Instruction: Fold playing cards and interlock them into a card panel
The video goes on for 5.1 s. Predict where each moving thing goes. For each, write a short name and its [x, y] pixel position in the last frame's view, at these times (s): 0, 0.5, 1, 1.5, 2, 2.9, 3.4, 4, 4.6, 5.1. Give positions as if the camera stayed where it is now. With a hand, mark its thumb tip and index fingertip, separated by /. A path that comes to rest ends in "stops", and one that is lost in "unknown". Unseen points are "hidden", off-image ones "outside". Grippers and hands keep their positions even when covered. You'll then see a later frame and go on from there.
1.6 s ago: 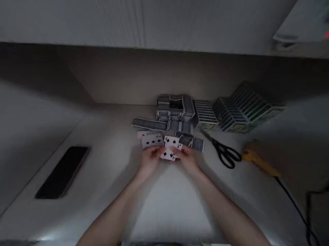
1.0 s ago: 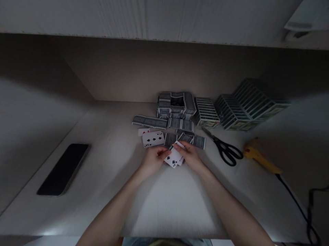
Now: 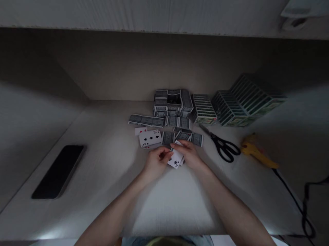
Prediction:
right hand: [172, 145]/[176, 149] [174, 143]/[178, 148] [172, 144]/[173, 147] [173, 143]/[172, 144] [172, 142]/[169, 145] [171, 144]/[168, 145] [171, 144]/[168, 144] [170, 144]/[169, 145] [168, 148]/[169, 147] [171, 146]/[171, 145]

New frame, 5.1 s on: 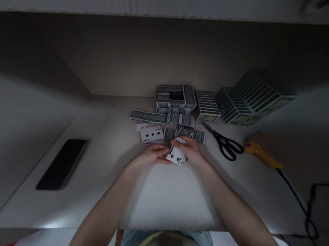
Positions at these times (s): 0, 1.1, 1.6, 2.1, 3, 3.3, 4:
pair of crossed spade playing cards: [177, 152] [177, 151] [178, 151] [179, 151] [172, 144] [172, 147] [169, 141]
left hand: [171, 149]/[173, 153] [171, 151]/[169, 153] [173, 151]/[169, 158] [173, 155]/[168, 160] [165, 140]/[164, 147] [165, 141]/[162, 150] [164, 140]/[164, 142]

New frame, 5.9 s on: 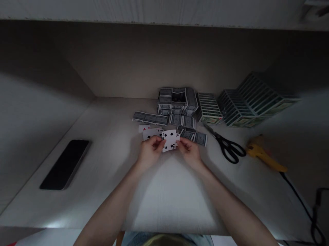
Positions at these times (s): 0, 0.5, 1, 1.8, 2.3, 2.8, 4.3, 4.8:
pair of crossed spade playing cards: [170, 141] [175, 142] [176, 142] [178, 143] [178, 143] [176, 142] [169, 136] [170, 136]
left hand: [165, 142]/[164, 144] [171, 146]/[168, 149] [170, 146]/[169, 148] [172, 150]/[172, 151] [174, 154]/[174, 156] [169, 150]/[169, 152] [169, 142]/[169, 139] [171, 143]/[171, 141]
right hand: [177, 142]/[173, 139] [181, 145]/[179, 139] [182, 142]/[182, 131] [182, 144]/[181, 137] [182, 145]/[180, 139] [181, 142]/[178, 137] [176, 144]/[176, 144] [178, 142]/[179, 144]

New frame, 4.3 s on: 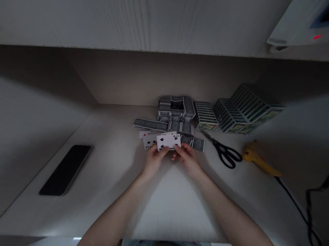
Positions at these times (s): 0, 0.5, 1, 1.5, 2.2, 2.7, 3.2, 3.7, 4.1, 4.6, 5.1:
pair of crossed spade playing cards: [168, 141] [169, 141] [170, 142] [167, 150] [168, 151] [168, 151] [169, 150] [167, 149] [164, 146] [166, 148] [167, 150]
left hand: [168, 147]/[168, 144] [170, 148]/[171, 146] [171, 149]/[172, 148] [166, 145]/[166, 147] [167, 147]/[167, 148] [162, 150]/[164, 149] [166, 151]/[166, 149] [167, 151]/[165, 147] [164, 148]/[162, 145] [166, 150]/[164, 147] [167, 152]/[165, 147]
right hand: [175, 148]/[175, 149] [176, 147]/[177, 149] [177, 148]/[179, 150] [172, 150]/[173, 155] [173, 149]/[175, 152] [172, 149]/[174, 153] [174, 148]/[175, 151] [174, 148]/[175, 154] [172, 150]/[173, 149] [173, 150]/[176, 152] [174, 148]/[175, 153]

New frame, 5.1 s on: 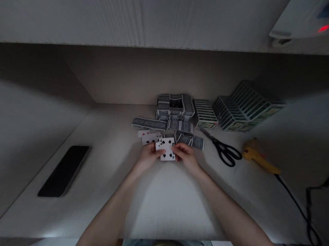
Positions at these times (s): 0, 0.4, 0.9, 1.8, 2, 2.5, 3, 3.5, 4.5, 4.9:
pair of crossed spade playing cards: [167, 149] [168, 149] [165, 151] [167, 149] [166, 150] [168, 151] [168, 153] [170, 155] [172, 149] [171, 151]
left hand: [167, 151]/[164, 146] [168, 150]/[167, 146] [166, 148]/[166, 148] [161, 148]/[162, 148] [160, 148]/[161, 149] [162, 150]/[164, 143] [161, 149]/[163, 146] [166, 153]/[168, 150] [164, 148]/[167, 145] [165, 152]/[166, 153]
right hand: [173, 147]/[175, 152] [175, 146]/[176, 151] [171, 149]/[173, 154] [173, 149]/[175, 154] [171, 152]/[175, 159] [168, 159]/[171, 165] [169, 158]/[174, 166] [168, 163]/[174, 171] [178, 149]/[179, 157] [173, 155]/[179, 165]

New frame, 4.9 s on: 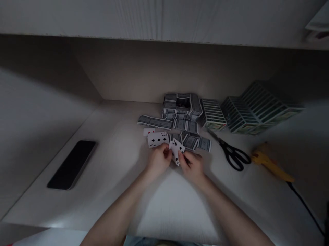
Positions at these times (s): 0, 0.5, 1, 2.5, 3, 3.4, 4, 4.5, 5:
left hand: [170, 151]/[171, 153] [168, 150]/[171, 147] [171, 153]/[174, 143] [170, 145]/[165, 153] [170, 146]/[167, 154] [168, 144]/[166, 155] [172, 146]/[170, 151] [171, 146]/[169, 152] [175, 151]/[175, 148]
right hand: [179, 155]/[184, 165] [180, 153]/[185, 163] [180, 151]/[183, 162] [176, 151]/[178, 163] [175, 151]/[178, 164] [174, 152]/[177, 162] [180, 148]/[184, 158] [180, 149]/[183, 159] [183, 147]/[182, 154]

